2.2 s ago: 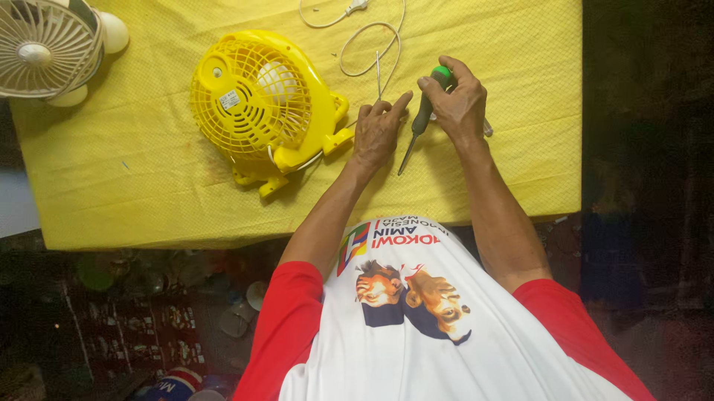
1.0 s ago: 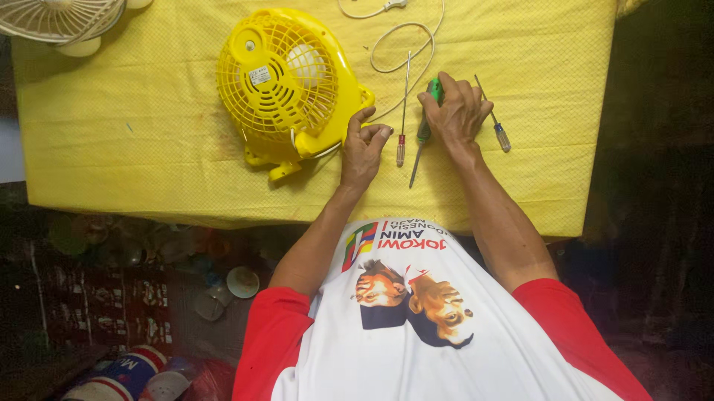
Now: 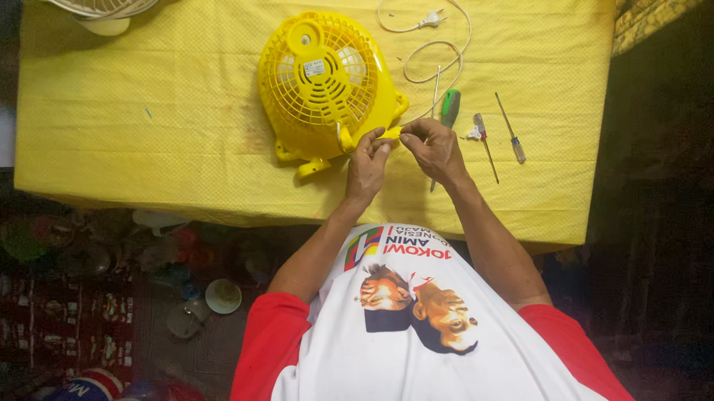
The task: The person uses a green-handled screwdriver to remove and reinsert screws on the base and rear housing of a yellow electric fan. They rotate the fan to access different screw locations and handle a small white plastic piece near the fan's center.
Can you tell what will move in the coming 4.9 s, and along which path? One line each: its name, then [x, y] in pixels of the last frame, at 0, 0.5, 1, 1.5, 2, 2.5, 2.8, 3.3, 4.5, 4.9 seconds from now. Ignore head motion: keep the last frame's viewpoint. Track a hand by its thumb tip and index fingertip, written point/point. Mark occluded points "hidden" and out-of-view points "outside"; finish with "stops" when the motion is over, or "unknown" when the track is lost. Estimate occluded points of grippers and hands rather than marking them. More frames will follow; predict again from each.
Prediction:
green-handled screwdriver: [446, 123] [446, 123] [446, 123] [446, 123] [446, 123] [446, 123] [461, 116] [452, 129] [433, 127] [434, 137]
left hand: [386, 145]/[383, 130] [390, 160]/[388, 135] [388, 163]/[385, 137] stops
right hand: [405, 135]/[407, 133] [402, 141]/[404, 139] [405, 142]/[405, 139] [405, 137]/[407, 133] [407, 138]/[403, 137] [405, 136]/[400, 130] [440, 120]/[446, 105] [442, 125]/[463, 95] [411, 131]/[441, 102] [412, 146]/[437, 119]

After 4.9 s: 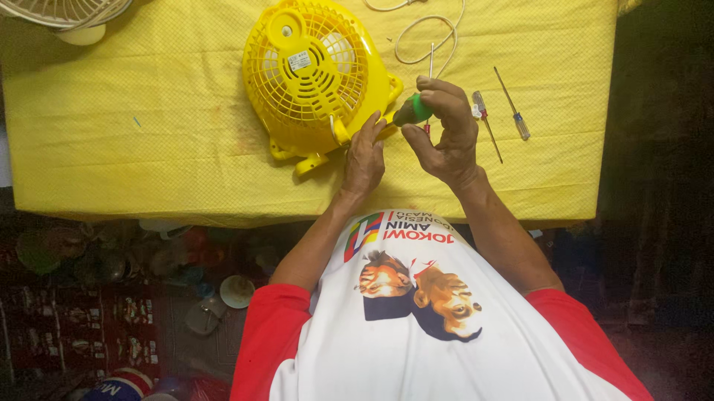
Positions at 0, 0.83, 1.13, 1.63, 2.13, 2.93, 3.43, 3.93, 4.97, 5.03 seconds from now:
left hand: [380, 145]/[375, 113] [394, 125]/[397, 117] [392, 129]/[397, 115] stops
right hand: [402, 128]/[422, 97] [413, 143]/[400, 110] [409, 135]/[407, 109] [409, 133]/[407, 101] [399, 130]/[404, 95] [398, 131]/[395, 93] [397, 129]/[398, 92] [402, 127]/[398, 96] [396, 133]/[395, 95] [403, 133]/[394, 97]

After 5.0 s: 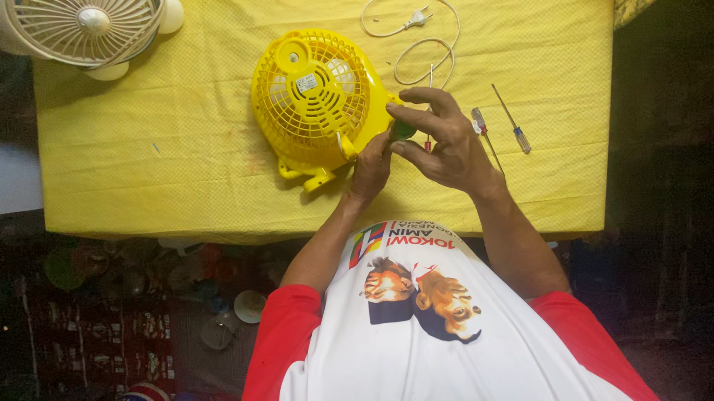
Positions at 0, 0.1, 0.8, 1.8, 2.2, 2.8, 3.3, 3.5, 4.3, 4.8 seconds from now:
left hand: [394, 143]/[396, 129] [394, 143]/[396, 129] [395, 144]/[395, 130] [394, 145]/[395, 131] [393, 144]/[394, 131] [411, 142]/[397, 115] [412, 145]/[390, 117] [412, 144]/[397, 117] [407, 147]/[397, 117] [405, 146]/[398, 110]
right hand: [396, 148]/[393, 113] [402, 148]/[392, 115] [398, 139]/[392, 113] [403, 145]/[393, 113] [400, 148]/[397, 111] [398, 148]/[405, 108] [403, 144]/[409, 111] [400, 148]/[407, 112] [418, 137]/[413, 106] [413, 135]/[409, 111]

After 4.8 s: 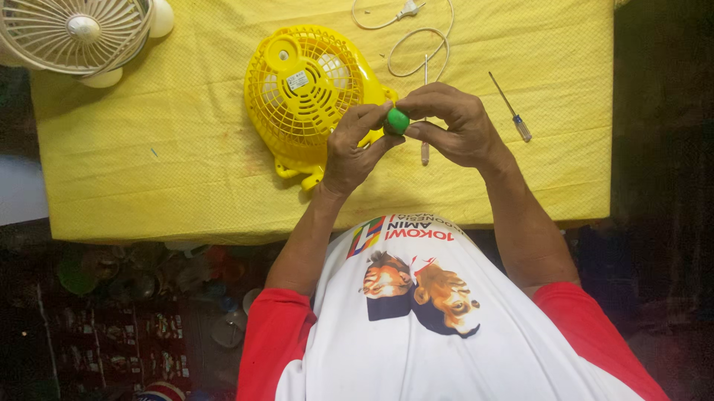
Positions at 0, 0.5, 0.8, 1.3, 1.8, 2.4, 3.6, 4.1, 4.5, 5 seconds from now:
left hand: [399, 141]/[389, 105] [392, 136]/[389, 107] [396, 140]/[388, 110] [391, 137]/[386, 109] [385, 130]/[386, 108] [389, 131]/[383, 109] [389, 134]/[384, 110] [391, 133]/[393, 109] [397, 136]/[391, 107] [390, 131]/[393, 107]
right hand: [406, 130]/[400, 105] [403, 132]/[403, 104] [410, 131]/[402, 101] [411, 131]/[403, 107] [401, 133]/[401, 106] [402, 130]/[397, 101] [407, 137]/[399, 102] [394, 139]/[410, 114] [405, 135]/[398, 105] [400, 142]/[402, 109]

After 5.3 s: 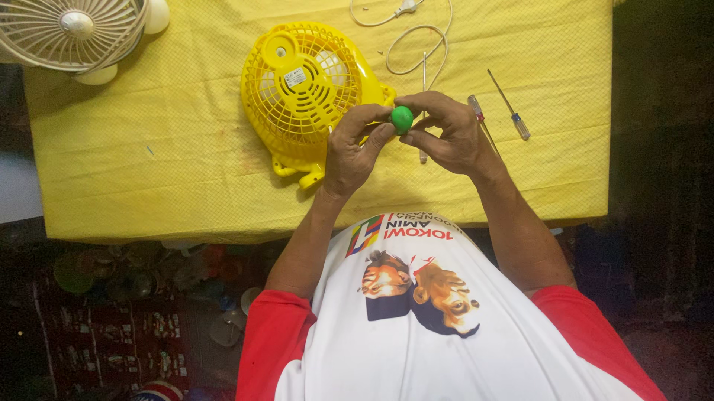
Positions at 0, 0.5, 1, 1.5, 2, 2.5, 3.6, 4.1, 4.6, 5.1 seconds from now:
yellow electric fan: [312, 101] [312, 101] [315, 99] [318, 100] [317, 97] [362, 72] stops
green-handled screwdriver: [399, 119] [407, 109] [401, 112] [402, 116] [460, 110] [450, 123] [497, 98] stops
small white plastic knob: hidden hidden hidden hidden hidden hidden [458, 112] [429, 97] [390, 100] [386, 97]
left hand: [390, 127]/[389, 112] [384, 119]/[386, 98] [381, 128]/[385, 91] [382, 137]/[379, 100] [370, 156]/[379, 145] [427, 160]/[428, 141] [439, 130]/[440, 113] [424, 106]/[426, 93] [385, 115]/[385, 97] [376, 107]/[377, 92]
right hand: [402, 138]/[399, 102] [403, 125]/[406, 97] [400, 129]/[400, 98] [408, 132]/[407, 99] [474, 80]/[480, 69] [447, 91]/[454, 89] [457, 109]/[460, 99] [432, 101]/[432, 89] [393, 108]/[399, 75] [397, 99]/[391, 80]

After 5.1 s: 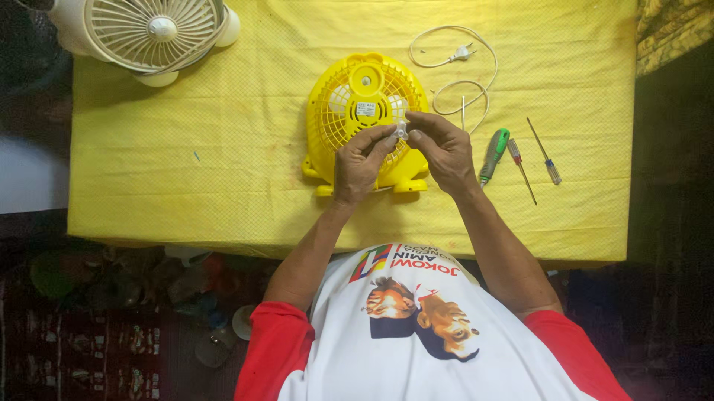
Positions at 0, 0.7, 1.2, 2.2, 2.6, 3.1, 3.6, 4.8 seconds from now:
small white plastic knob: [402, 131] [405, 121] [404, 121] [405, 120] [394, 109] [385, 94] stops
left hand: [392, 140]/[394, 126] [393, 124]/[396, 113] [391, 120]/[394, 111] [395, 129]/[394, 103] [384, 115]/[378, 84] [373, 100]/[364, 64] [379, 99]/[364, 61] [383, 104]/[373, 67]
right hand: [412, 135]/[408, 117] [419, 126]/[413, 112] [418, 122]/[412, 113] [415, 120]/[413, 111] [405, 113]/[403, 99] [395, 102]/[392, 86] [394, 100]/[391, 84] [389, 92]/[402, 90]

